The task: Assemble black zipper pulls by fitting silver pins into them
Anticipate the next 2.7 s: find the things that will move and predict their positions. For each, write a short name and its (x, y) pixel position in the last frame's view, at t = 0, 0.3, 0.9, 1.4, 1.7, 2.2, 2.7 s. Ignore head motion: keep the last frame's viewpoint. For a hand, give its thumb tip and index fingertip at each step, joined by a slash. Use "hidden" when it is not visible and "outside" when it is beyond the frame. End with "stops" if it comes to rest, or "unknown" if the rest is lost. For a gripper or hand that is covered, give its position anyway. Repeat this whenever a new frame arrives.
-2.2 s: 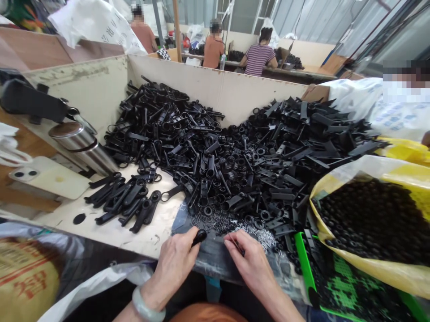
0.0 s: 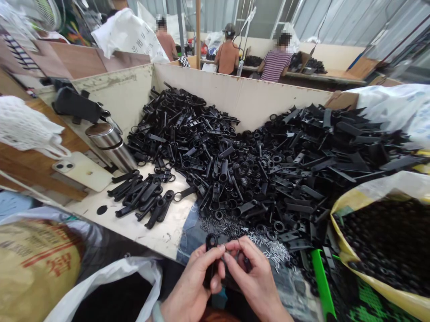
left hand: (226, 247)/(222, 256) (226, 272)/(227, 260) (217, 272)/(215, 247) (214, 261)/(217, 271) (210, 257)/(209, 274) (210, 259)/(212, 271) (210, 259)/(212, 271)
right hand: (226, 251)/(224, 253) (231, 254)/(229, 255) (223, 259)/(219, 261) (223, 268)/(211, 263) (232, 276)/(217, 253) (225, 274)/(211, 265) (222, 273)/(209, 277)

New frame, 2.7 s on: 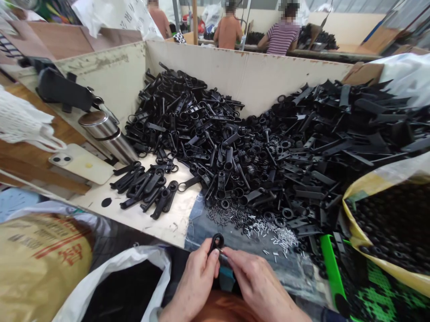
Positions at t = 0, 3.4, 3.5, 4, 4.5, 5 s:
black ring-ended zipper pull: (215, 248) (231, 240) (219, 245) (202, 248) (226, 266) outside
left hand: (218, 247)/(220, 258) (222, 237)/(227, 219) (213, 241)/(221, 221) (196, 242)/(211, 225) (233, 275)/(238, 250) outside
right hand: (231, 260)/(218, 264) (230, 256)/(225, 238) (224, 259)/(218, 241) (209, 270)/(201, 250) (233, 281)/(230, 254) outside

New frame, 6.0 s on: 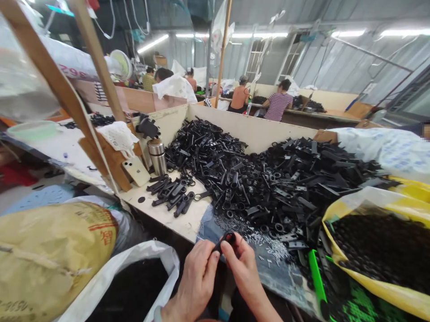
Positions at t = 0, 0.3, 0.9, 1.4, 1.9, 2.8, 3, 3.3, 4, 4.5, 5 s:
black ring-ended zipper pull: (223, 243) (231, 242) (238, 247) (233, 251) (245, 261) hidden hidden hidden (241, 269) hidden hidden
left hand: (218, 254)/(221, 255) (225, 249)/(227, 248) (237, 258)/(239, 259) (228, 260)/(236, 251) (234, 272)/(243, 262) (228, 264)/(224, 269) (226, 263)/(223, 269) (226, 262)/(221, 266) (232, 273)/(235, 269) (232, 271)/(232, 282) (234, 271)/(238, 283)
right hand: (222, 241)/(223, 248) (231, 238)/(226, 237) (242, 238)/(236, 242) (235, 243)/(231, 247) (244, 248)/(244, 260) (216, 232)/(216, 240) (216, 232)/(215, 239) (214, 229)/(212, 236) (269, 239)/(258, 240) (222, 238)/(216, 230) (231, 231)/(225, 222)

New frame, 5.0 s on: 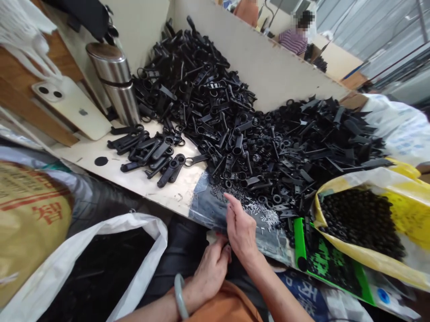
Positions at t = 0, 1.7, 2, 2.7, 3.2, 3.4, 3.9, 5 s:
black ring-ended zipper pull: hidden hidden hidden (245, 254) (257, 275) (255, 272) (243, 236) (248, 252)
right hand: (232, 207)/(224, 195) (230, 207)/(220, 196) (228, 207)/(219, 197) (262, 250)/(247, 244) (263, 245)/(244, 244) (259, 243)/(240, 243) (245, 240)/(239, 230) (261, 245)/(245, 242)

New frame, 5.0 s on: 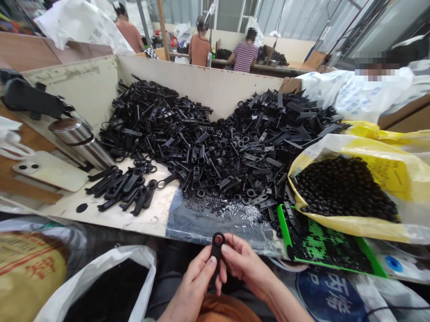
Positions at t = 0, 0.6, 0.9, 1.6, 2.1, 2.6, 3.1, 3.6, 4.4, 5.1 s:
black ring-ended zipper pull: (216, 256) (217, 251) (219, 260) (220, 260) (224, 275) (224, 250) hidden hidden (202, 240) (149, 202)
left hand: (218, 256)/(227, 248) (218, 255)/(226, 252) (213, 259)/(220, 252) (217, 265)/(216, 268) (217, 274)/(225, 275) (221, 259)/(224, 272) (216, 247)/(219, 262) (213, 243)/(220, 260) (204, 255)/(198, 254) (143, 208)/(149, 216)
right hand: (221, 245)/(216, 247) (214, 246)/(217, 248) (218, 242)/(223, 247) (225, 254)/(220, 238) (223, 277)/(222, 273) (217, 250)/(219, 246) (199, 217)/(196, 219) (205, 221)/(193, 213) (212, 215)/(208, 209) (174, 194)/(173, 189)

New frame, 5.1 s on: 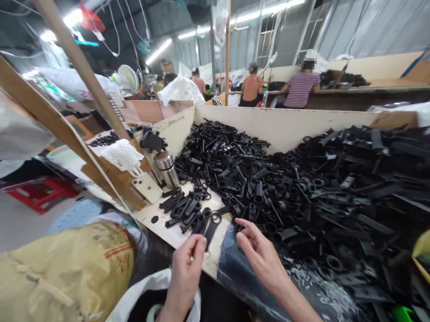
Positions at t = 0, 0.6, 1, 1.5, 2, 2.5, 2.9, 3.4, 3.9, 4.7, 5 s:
black ring-ended zipper pull: (209, 230) (193, 211) stops
black ring-ended zipper pull piece: hidden hidden hidden (268, 261) (256, 265) (263, 284) (262, 294) (267, 301) (264, 291) (252, 290) (251, 296)
black plastic mating piece: hidden hidden hidden hidden (297, 229) (274, 266) (274, 280) (273, 284) (272, 288) (260, 282) (259, 289)
left hand: (210, 238)/(211, 248) (194, 210)/(189, 207) (230, 223)/(233, 217) (282, 262)/(281, 264) (263, 246)/(270, 251) (270, 264)/(273, 265) (270, 276)/(275, 281) (277, 303)/(282, 310) (274, 291)/(280, 288) (262, 292)/(251, 275) (262, 304)/(252, 287)
right hand: (238, 232)/(234, 224) (251, 220)/(253, 213) (272, 246)/(264, 227) (297, 236)/(290, 234) (298, 221)/(299, 222) (283, 273)/(275, 258) (283, 287)/(270, 273) (282, 309)/(276, 307) (277, 289)/(263, 271) (263, 274)/(250, 267) (263, 286)/(249, 278)

